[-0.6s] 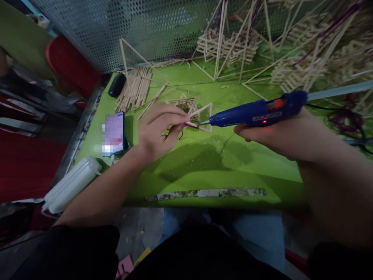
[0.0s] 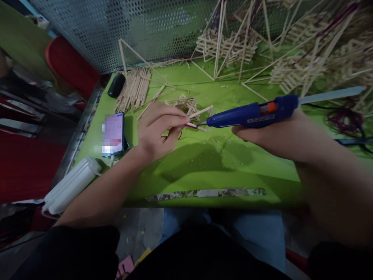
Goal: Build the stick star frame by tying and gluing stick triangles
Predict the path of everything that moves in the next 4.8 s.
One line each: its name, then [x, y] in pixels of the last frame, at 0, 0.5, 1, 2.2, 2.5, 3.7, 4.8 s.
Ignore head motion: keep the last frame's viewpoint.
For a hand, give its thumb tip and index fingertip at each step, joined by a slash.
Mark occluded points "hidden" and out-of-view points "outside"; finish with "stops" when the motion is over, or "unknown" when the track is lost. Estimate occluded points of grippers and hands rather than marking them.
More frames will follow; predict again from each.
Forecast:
blue hot glue gun: [254, 115] [254, 115] [265, 100] [243, 106] [240, 107] [238, 114] [243, 112]
small stick triangle with purple string: [201, 119] [201, 118] [194, 110] [186, 100] [188, 100] [186, 100] [205, 119]
left hand: [187, 122]/[190, 123] [187, 124]/[189, 121] [182, 114]/[182, 111] [174, 107]/[171, 109] [175, 107]/[171, 109] [174, 106]/[171, 108] [194, 122]/[191, 122]
right hand: [236, 132]/[247, 133] [237, 132]/[248, 134] [231, 117]/[241, 117] unknown

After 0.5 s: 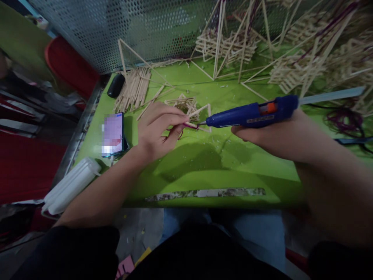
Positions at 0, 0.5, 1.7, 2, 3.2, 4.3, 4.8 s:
blue hot glue gun: [254, 115] [264, 99] [243, 106] [240, 107] [238, 113] [242, 111] [242, 111]
small stick triangle with purple string: [200, 118] [194, 110] [186, 99] [187, 100] [185, 100] [205, 119] [208, 123]
left hand: [187, 124]/[189, 121] [182, 114]/[181, 111] [173, 107]/[171, 109] [175, 107]/[171, 109] [174, 106]/[171, 108] [194, 122]/[191, 122] [195, 124]/[189, 123]
right hand: [236, 132]/[248, 134] [231, 117]/[241, 117] unknown

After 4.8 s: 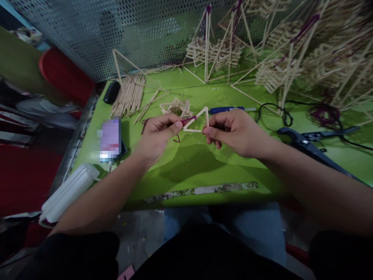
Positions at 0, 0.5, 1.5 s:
left hand: [187, 125]/[183, 124] [198, 136]/[194, 133] [196, 133]/[197, 124]

